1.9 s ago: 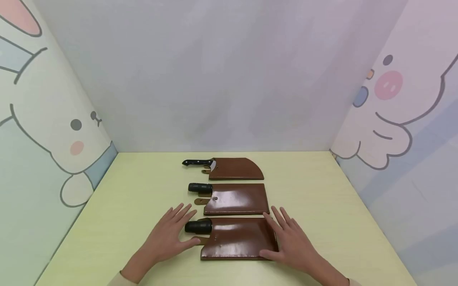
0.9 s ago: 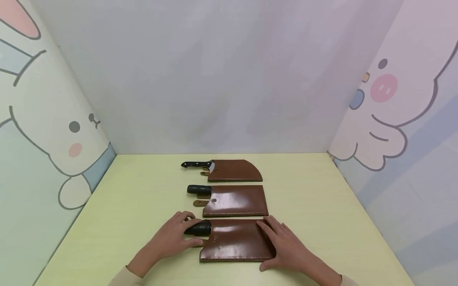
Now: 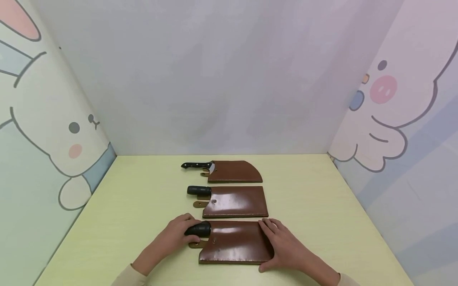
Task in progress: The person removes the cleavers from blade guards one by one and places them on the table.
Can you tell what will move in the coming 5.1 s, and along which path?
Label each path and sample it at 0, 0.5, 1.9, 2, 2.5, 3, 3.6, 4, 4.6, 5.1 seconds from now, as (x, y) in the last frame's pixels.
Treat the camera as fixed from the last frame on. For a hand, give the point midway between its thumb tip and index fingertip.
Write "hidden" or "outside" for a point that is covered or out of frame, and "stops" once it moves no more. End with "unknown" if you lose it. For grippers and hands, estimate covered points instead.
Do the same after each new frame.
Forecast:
rectangular brown leather blade guard: (237, 242) (236, 243) (238, 236) (238, 236) (239, 236) (243, 234) (245, 235) (249, 234) (254, 234) (260, 232)
left hand: (200, 236) (199, 237) (194, 229) (194, 229) (190, 229) (183, 226) (180, 227) (176, 226) (171, 225) (166, 225)
right hand: (259, 248) (260, 248) (263, 240) (263, 240) (264, 241) (269, 239) (270, 240) (274, 239) (280, 239) (286, 238)

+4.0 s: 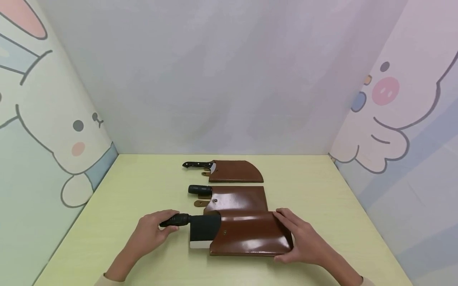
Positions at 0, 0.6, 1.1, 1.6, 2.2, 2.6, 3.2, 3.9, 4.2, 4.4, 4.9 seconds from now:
black cleaver with ribbed handle: (200, 226) (197, 226) (193, 225) (192, 227) (186, 229) (183, 232) (181, 238) stops
rectangular brown leather blade guard: (250, 234) (255, 234) (261, 232) (268, 231) (277, 235) (284, 238) (285, 243) stops
left hand: (177, 225) (172, 224) (167, 224) (160, 225) (153, 227) (150, 230) (148, 235) (149, 236) (148, 236) (150, 235) (163, 209)
right hand: (275, 239) (281, 239) (286, 238) (294, 239) (305, 243) (312, 247) (311, 250) (309, 251) (308, 250) (308, 250) (300, 227)

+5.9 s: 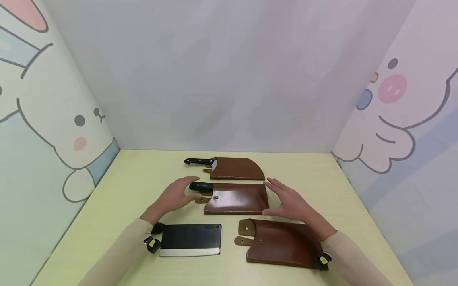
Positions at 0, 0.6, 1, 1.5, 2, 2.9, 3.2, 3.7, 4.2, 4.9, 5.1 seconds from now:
rectangular brown leather blade guard: (238, 199) (238, 199) (237, 199) (236, 199) (236, 200) (238, 195) stops
right hand: (264, 200) (257, 200) (255, 202) (256, 202) (256, 202) (258, 197) (259, 195) stops

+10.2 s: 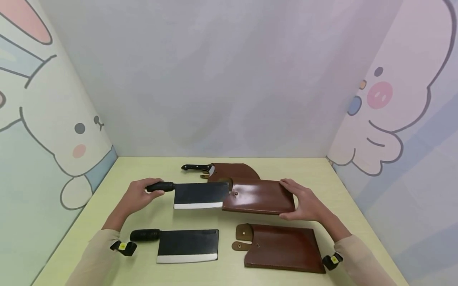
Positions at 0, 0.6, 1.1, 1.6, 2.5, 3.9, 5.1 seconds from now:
dark cleaver with black handle: (192, 193) (187, 197) (186, 202) (186, 204) stops
rectangular brown leather blade guard: (258, 196) (267, 198) (271, 200) (271, 201) (272, 204) stops
left hand: (161, 190) (156, 193) (156, 196) (156, 198) (157, 201) (177, 167) (190, 167)
right hand: (281, 201) (291, 203) (294, 204) (292, 205) (292, 208) (270, 173) (252, 176)

